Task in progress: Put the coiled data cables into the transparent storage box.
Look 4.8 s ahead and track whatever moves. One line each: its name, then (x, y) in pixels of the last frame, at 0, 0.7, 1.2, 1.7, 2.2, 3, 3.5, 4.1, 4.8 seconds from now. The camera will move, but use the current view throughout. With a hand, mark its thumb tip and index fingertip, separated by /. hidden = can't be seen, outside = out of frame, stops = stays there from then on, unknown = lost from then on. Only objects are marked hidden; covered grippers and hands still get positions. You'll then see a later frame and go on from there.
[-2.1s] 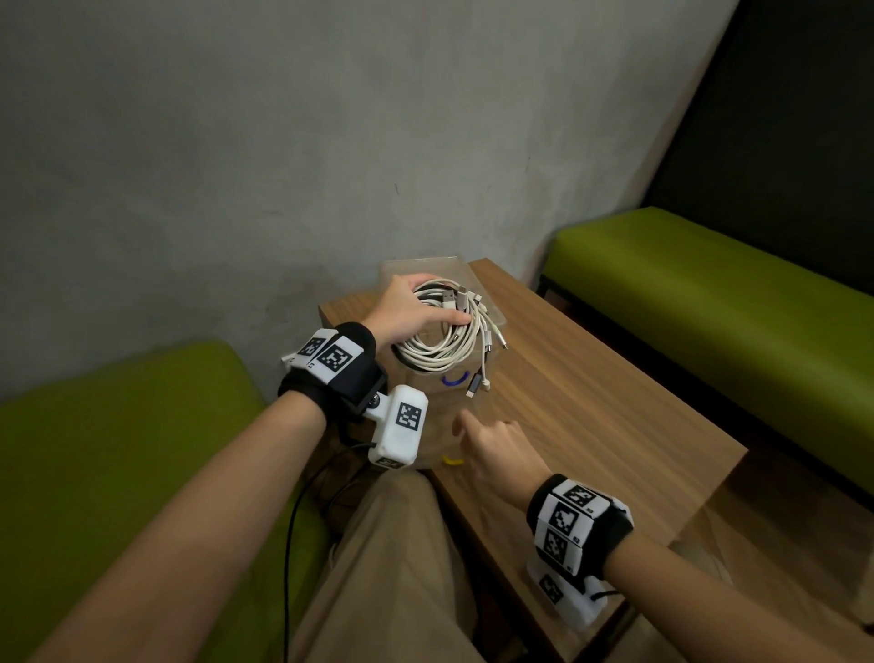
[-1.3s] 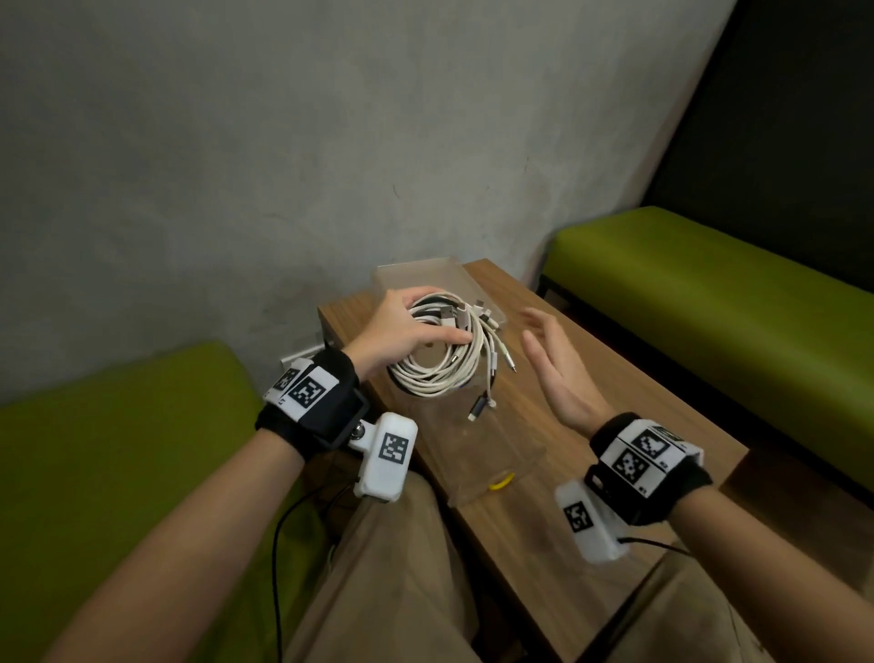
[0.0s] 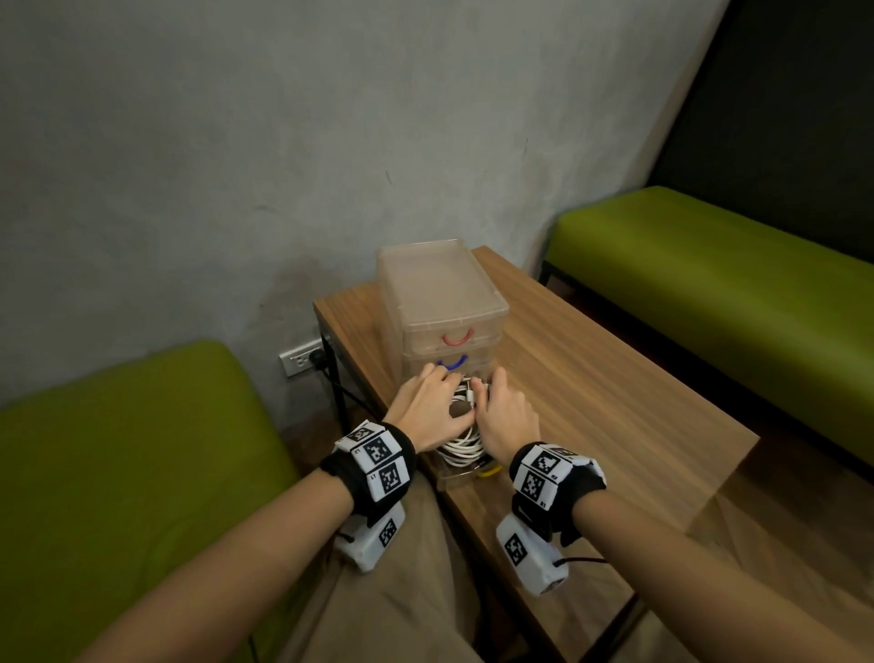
bundle of coiled white data cables: (462, 427) (459, 431) (456, 438) (462, 424) (466, 422) (445, 417) (445, 395) stops
translucent plastic drawer storage box: (440, 314) (440, 314) (440, 314) (440, 314) (440, 314) (461, 313) (459, 301) (458, 304) (462, 309)
clear drawer with yellow handle: (464, 452) (464, 452) (464, 452) (464, 452) (464, 452) (446, 442) (445, 408) stops
left hand: (475, 401)/(461, 375) (471, 411)/(464, 391) (456, 422)/(449, 412) (447, 435)/(441, 422) (442, 425)/(433, 426) (470, 339)/(473, 286) (462, 316)/(477, 283) (462, 319)/(479, 285) (458, 327)/(475, 290)
right hand: (475, 376)/(486, 389) (480, 401)/(481, 398) (470, 408)/(483, 406) (493, 394)/(482, 393) (491, 397)/(484, 389) (464, 468)/(483, 449) (455, 423)/(460, 383) (461, 432)/(503, 352) (474, 427)/(484, 390)

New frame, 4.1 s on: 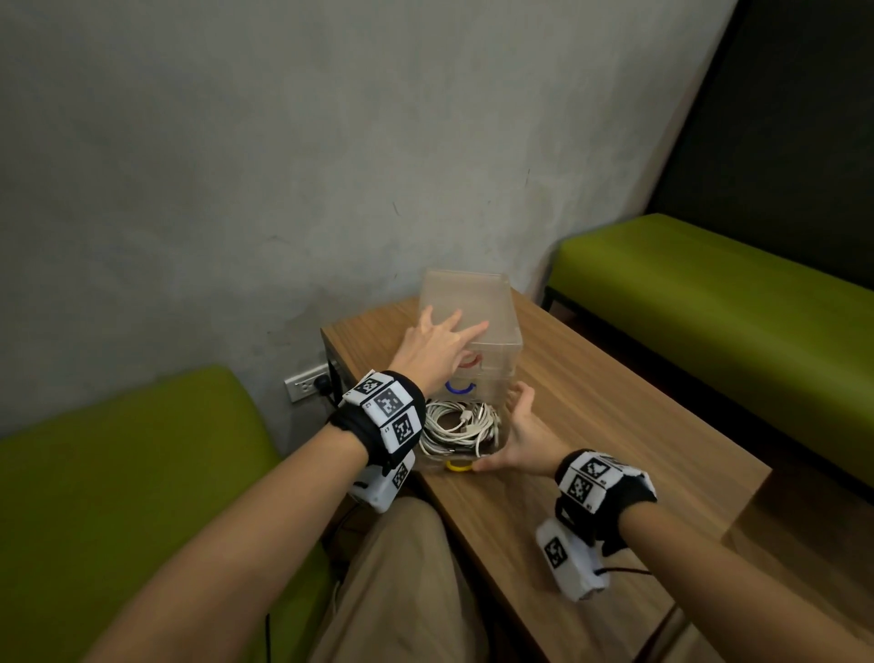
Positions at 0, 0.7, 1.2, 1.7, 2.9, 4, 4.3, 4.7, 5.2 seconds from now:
clear drawer with yellow handle: (459, 447) (456, 444) (458, 446) (460, 448) (462, 444) (465, 423) (461, 422) (462, 426) (458, 430)
left hand: (469, 348)/(485, 314) (465, 356)/(482, 320) (465, 352)/(480, 319) (469, 354)/(483, 320) (471, 351)/(484, 317) (452, 430)/(423, 384) (455, 409)/(416, 369) (454, 409)/(413, 377) (455, 409)/(425, 377)
right hand: (468, 462)/(509, 381) (481, 457)/(491, 419) (454, 448)/(421, 411) (500, 450)/(480, 435) (463, 456)/(507, 380) (473, 417)/(501, 370) (467, 413)/(502, 375) (465, 416)/(501, 362) (481, 419)/(498, 367)

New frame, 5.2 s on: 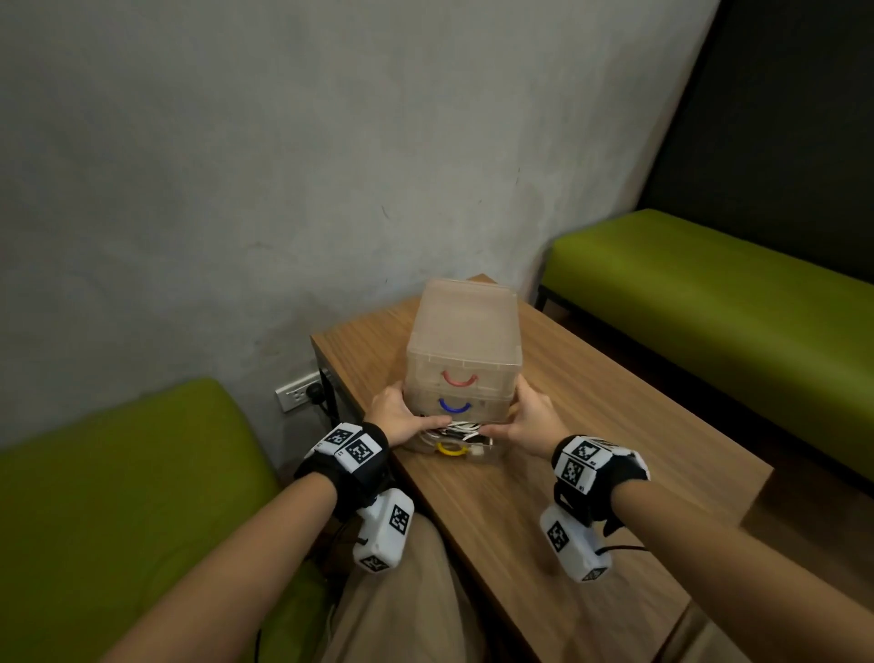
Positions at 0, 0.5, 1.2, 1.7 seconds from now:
translucent plastic drawer storage box: (464, 360) (466, 362) (459, 323) (446, 308)
left hand: (451, 418)/(419, 385) (433, 449)/(416, 385) (418, 362)/(396, 329) (399, 345)/(388, 311)
right hand: (478, 427)/(494, 373) (476, 466)/(495, 372) (430, 398)/(463, 359) (412, 374)/(441, 344)

